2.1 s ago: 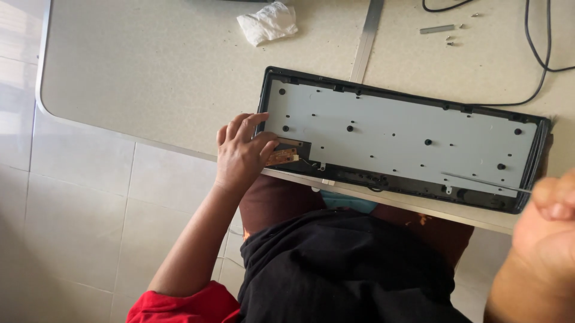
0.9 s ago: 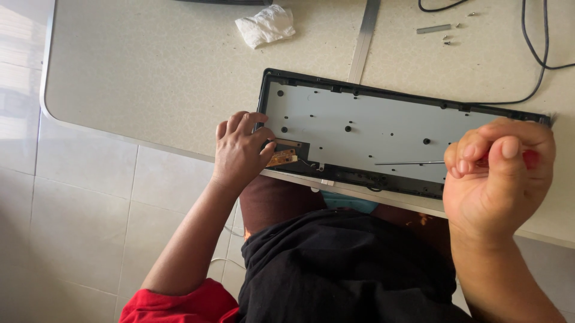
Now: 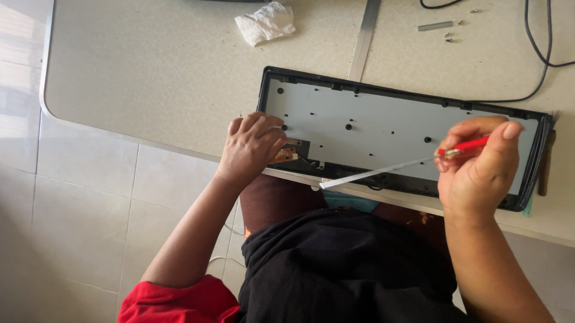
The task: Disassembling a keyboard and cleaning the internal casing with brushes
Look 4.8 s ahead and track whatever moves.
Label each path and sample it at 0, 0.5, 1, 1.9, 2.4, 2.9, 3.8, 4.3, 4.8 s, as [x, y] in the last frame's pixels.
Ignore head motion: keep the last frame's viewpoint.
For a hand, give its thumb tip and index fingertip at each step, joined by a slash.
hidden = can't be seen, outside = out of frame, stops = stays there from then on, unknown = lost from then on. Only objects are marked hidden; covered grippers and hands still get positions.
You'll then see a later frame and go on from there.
red-handled screwdriver: [422, 161] [372, 136] [374, 136] [445, 151] [453, 161] [455, 159] [412, 142] [381, 146] [344, 153]
left hand: [284, 137]/[281, 138] [258, 135]/[257, 124] [266, 139]/[260, 125] [276, 167]/[270, 153] [284, 157]/[281, 145] [268, 148]/[265, 141] [270, 142]/[265, 145] stops
right hand: [517, 128]/[460, 133] [442, 127]/[413, 130] [440, 121]/[411, 127] [533, 149]/[491, 153] [543, 162]/[500, 166] [547, 162]/[503, 165] [483, 146]/[464, 145] [392, 156]/[401, 143] [342, 170]/[345, 149]

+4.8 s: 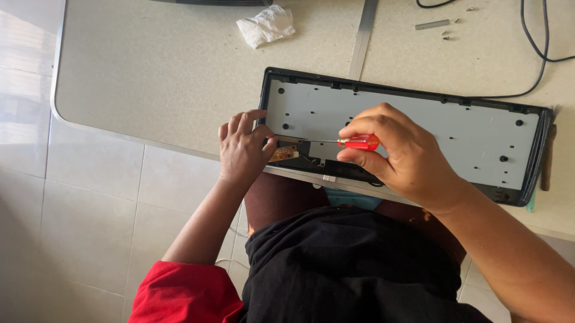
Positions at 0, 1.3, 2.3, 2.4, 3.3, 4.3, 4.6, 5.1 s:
red-handled screwdriver: [343, 141] hidden hidden hidden hidden [289, 140] [309, 140] [306, 142]
left hand: [270, 137]/[268, 141] [295, 137]/[291, 129] [296, 151]/[292, 142] [297, 148]/[296, 144] [284, 135]/[286, 141] [288, 142]/[282, 142] [294, 139]/[289, 139] [288, 140]/[286, 142]
right hand: [341, 158]/[343, 137] [299, 142]/[267, 131] [276, 159]/[283, 137] [280, 160]/[290, 134] [296, 148]/[271, 125] [275, 152]/[283, 133] [287, 143]/[299, 132] [290, 145]/[292, 142]

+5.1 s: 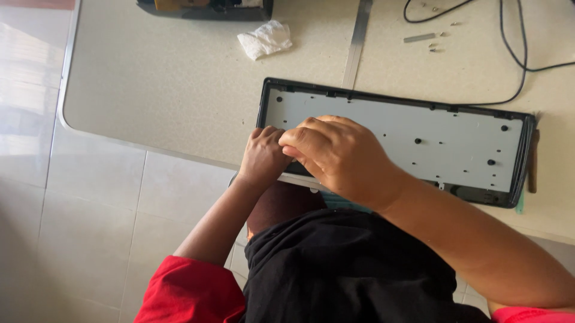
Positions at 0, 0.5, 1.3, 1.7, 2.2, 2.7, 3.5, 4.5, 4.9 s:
red-handled screwdriver: [301, 144] [298, 145] [489, 164] [492, 171] [527, 187] [499, 188] [462, 189] [501, 195] [358, 179]
left hand: [286, 147]/[284, 148] [294, 146]/[288, 145] [265, 143]/[265, 142] [263, 141]/[263, 145] [264, 139]/[261, 145] [262, 137]/[260, 129] [304, 151]/[297, 144] [306, 175]/[303, 163] [303, 167]/[305, 161]
right hand: [287, 146]/[289, 144] [285, 156]/[292, 142] [551, 158]/[532, 155] [554, 167]/[536, 164] outside unknown

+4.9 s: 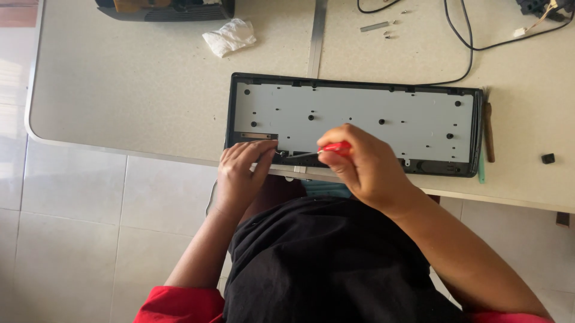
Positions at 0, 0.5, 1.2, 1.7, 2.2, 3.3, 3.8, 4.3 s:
red-handled screwdriver: [321, 152] [315, 149] [307, 148] [305, 150] [298, 149] [291, 164] [292, 164] hidden
left hand: [274, 151]/[276, 145] [294, 154]/[297, 146] [293, 155]/[297, 147] [292, 156]/[296, 147] [290, 156]/[293, 148] [297, 166]/[292, 146] [296, 164]/[294, 153] [292, 157]/[298, 149]
right hand: [325, 155]/[323, 143] [306, 153]/[307, 143] [293, 157]/[298, 144] [291, 158]/[295, 144] [286, 157]/[295, 138] [287, 164]/[277, 159] [278, 179]/[281, 154] [287, 165]/[278, 154]

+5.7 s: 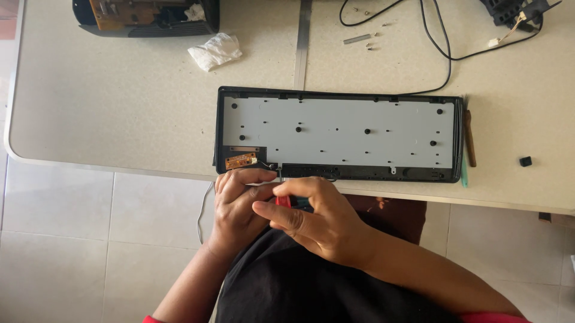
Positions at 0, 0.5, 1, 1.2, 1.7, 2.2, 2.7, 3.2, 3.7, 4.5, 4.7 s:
red-handled screwdriver: [283, 197] [282, 188] [282, 193] [282, 193] [284, 191] [290, 179] [300, 172] [310, 164] [332, 157] [487, 249] [461, 237]
left hand: [276, 194]/[282, 184] [280, 201]/[286, 189] [283, 209]/[282, 201] [281, 208]/[288, 196] [285, 201]/[292, 195] [299, 183]/[296, 167] [297, 179]/[292, 161] [281, 170]/[278, 169] [284, 168]/[278, 171] [223, 140]/[224, 140] [225, 131]/[226, 131]
right hand: [276, 221]/[262, 205] [267, 226]/[280, 225] [279, 233]/[283, 222] [279, 233]/[273, 225] [283, 231]/[275, 222] [296, 189]/[284, 176] [308, 180]/[284, 170] [330, 167]/[319, 154] [360, 156]/[357, 141] [476, 186]/[468, 176] [461, 182]/[456, 173]

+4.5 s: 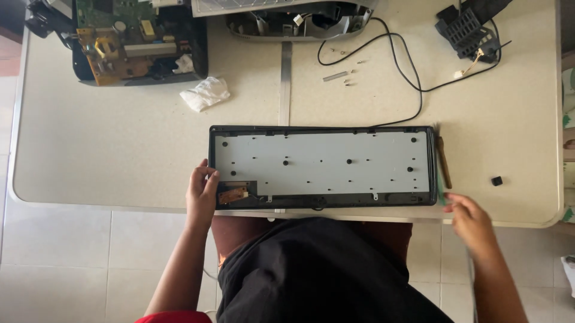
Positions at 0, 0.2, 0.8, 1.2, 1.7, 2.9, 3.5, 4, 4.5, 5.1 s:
red-handled screwdriver: [469, 265] [445, 254] [452, 249] [432, 237] [430, 239] [387, 189] [389, 190] [395, 189] [414, 152] [452, 145]
grey metal keyboard backplate: [322, 163] [322, 163] [317, 150] [321, 149] [321, 149] [321, 149] [323, 149] [325, 148] [332, 133] [339, 108]
black plastic keyboard casing: [323, 168] [323, 165] [318, 154] stops
left hand: [217, 175]/[218, 174] [218, 167]/[218, 166] [211, 143]/[209, 136] [299, 99]/[299, 95] [305, 102]/[307, 95] [269, 189]/[259, 183] [269, 189]/[262, 184] [270, 184]/[263, 181] [264, 144]/[260, 145] [257, 91]/[257, 95]
right hand: [456, 205]/[448, 194] [441, 202]/[438, 192] [438, 187]/[437, 179] [437, 190]/[436, 179] [436, 188]/[435, 179] [371, 189]/[383, 187] [371, 187]/[381, 188] [378, 184]/[387, 186] [402, 143]/[410, 152] [435, 136]/[437, 144]

